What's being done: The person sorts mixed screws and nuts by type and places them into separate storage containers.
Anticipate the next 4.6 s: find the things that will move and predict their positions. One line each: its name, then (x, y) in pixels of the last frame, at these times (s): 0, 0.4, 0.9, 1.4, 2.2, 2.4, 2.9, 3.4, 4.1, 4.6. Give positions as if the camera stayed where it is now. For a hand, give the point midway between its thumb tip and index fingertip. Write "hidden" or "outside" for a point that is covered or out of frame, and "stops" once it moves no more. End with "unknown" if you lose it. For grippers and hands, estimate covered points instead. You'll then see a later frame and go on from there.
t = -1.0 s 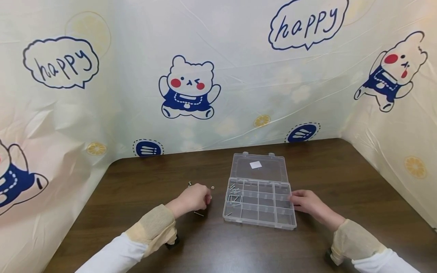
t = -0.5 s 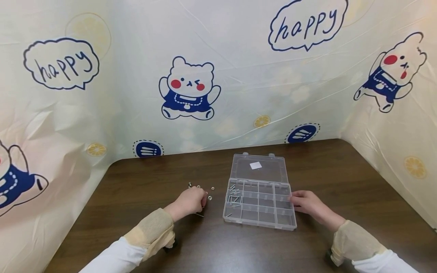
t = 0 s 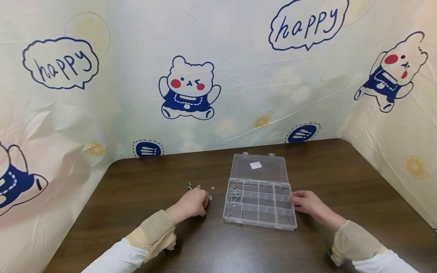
long thin silver screw: (200, 215) (200, 215) (200, 215) (200, 215) (200, 215) (200, 215) (200, 215) (201, 215) (204, 214) (222, 208)
left hand: (196, 209) (204, 201) (224, 199) (243, 208) (228, 208) (221, 206) (205, 208) (193, 215) (193, 217) (212, 210)

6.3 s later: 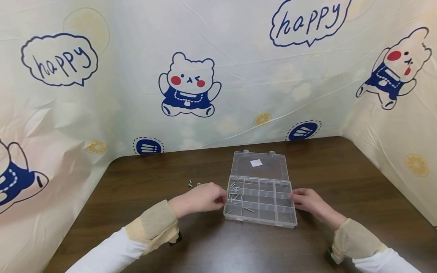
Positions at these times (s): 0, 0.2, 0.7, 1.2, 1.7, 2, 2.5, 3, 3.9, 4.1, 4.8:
long silver screw: hidden hidden (185, 208) (186, 208) (187, 209) (189, 205) (207, 190) (234, 192) (251, 213) stops
left hand: (216, 205) (208, 202) (189, 198) (180, 205) (178, 209) (182, 206) (200, 193) (225, 193) (234, 200) (226, 197) (202, 192)

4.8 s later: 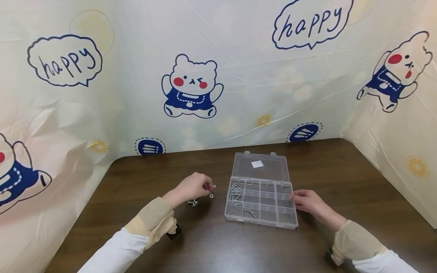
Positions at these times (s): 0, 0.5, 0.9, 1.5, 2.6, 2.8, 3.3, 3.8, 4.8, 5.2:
medium silver screw: (196, 199) (196, 199) (197, 197) (203, 191) (244, 198) (244, 201) (248, 210) stops
left hand: (204, 192) (194, 195) (190, 195) (195, 193) (239, 199) (244, 204) (241, 206) (219, 200) (191, 200) (190, 203)

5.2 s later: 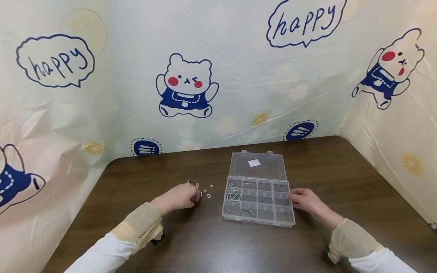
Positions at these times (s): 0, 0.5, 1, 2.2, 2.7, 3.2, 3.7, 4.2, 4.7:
short silver bolt: (195, 202) (202, 199) (220, 190) (248, 197) stops
small silver screw: (201, 194) (201, 194) (201, 194) (201, 194) (201, 194) (201, 194) (202, 193) (206, 188) (224, 184)
left hand: (187, 203) (193, 201) (213, 192) (225, 195) (210, 190) (198, 190) (196, 194) (198, 189) (216, 187)

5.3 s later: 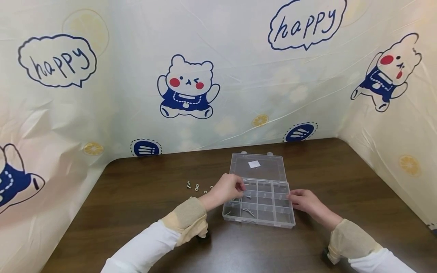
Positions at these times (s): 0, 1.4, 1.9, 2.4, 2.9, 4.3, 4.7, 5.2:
small silver screw: (244, 190) (252, 201) stops
small silver screw: (188, 183) (188, 183) (188, 183) (188, 183) (190, 181) (221, 182) (239, 186) (245, 201)
left hand: (236, 192) (198, 180) (190, 178) (186, 180) (183, 180) (215, 181) (232, 187) (239, 189)

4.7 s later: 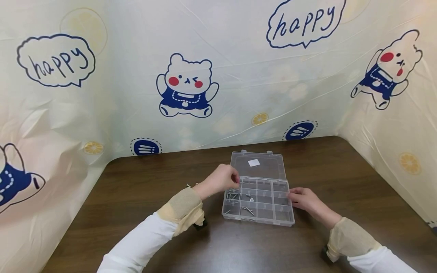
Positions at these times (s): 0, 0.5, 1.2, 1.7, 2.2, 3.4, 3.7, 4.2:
small silver screw: (238, 184) (244, 199) hidden hidden hidden hidden hidden hidden
thick silver bolt: (187, 203) (187, 203) (187, 203) (187, 203) (191, 202) (196, 199) (207, 196) (228, 184)
left hand: (231, 186) (239, 188) (213, 190) (193, 196) (187, 204) (189, 200) (200, 197) (222, 187)

